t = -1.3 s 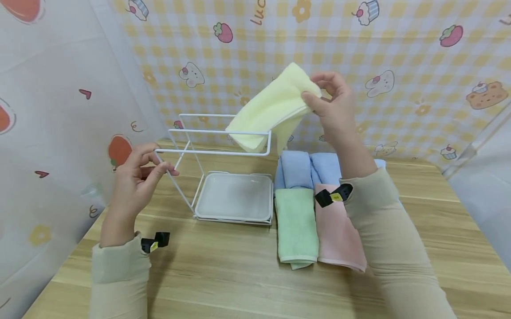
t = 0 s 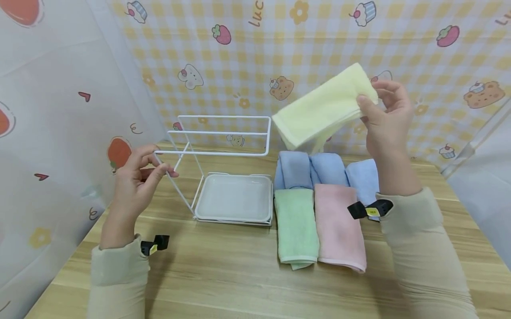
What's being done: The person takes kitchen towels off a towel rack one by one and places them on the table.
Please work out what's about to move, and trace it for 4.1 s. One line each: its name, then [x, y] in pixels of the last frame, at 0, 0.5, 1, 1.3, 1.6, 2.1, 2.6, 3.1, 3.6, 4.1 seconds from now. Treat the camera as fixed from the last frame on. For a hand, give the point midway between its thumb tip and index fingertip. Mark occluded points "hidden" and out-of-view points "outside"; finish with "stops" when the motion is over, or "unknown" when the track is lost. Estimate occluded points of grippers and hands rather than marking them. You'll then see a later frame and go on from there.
folded pale yellow towel: [323, 107] [349, 126] [377, 144] [395, 158] [400, 166] [407, 193] [415, 231] [390, 230] [382, 227] [381, 229]
right hand: [363, 89] [382, 109] [416, 128] [432, 138] [438, 145] [439, 166] [434, 193] [397, 196] [384, 194] [380, 198]

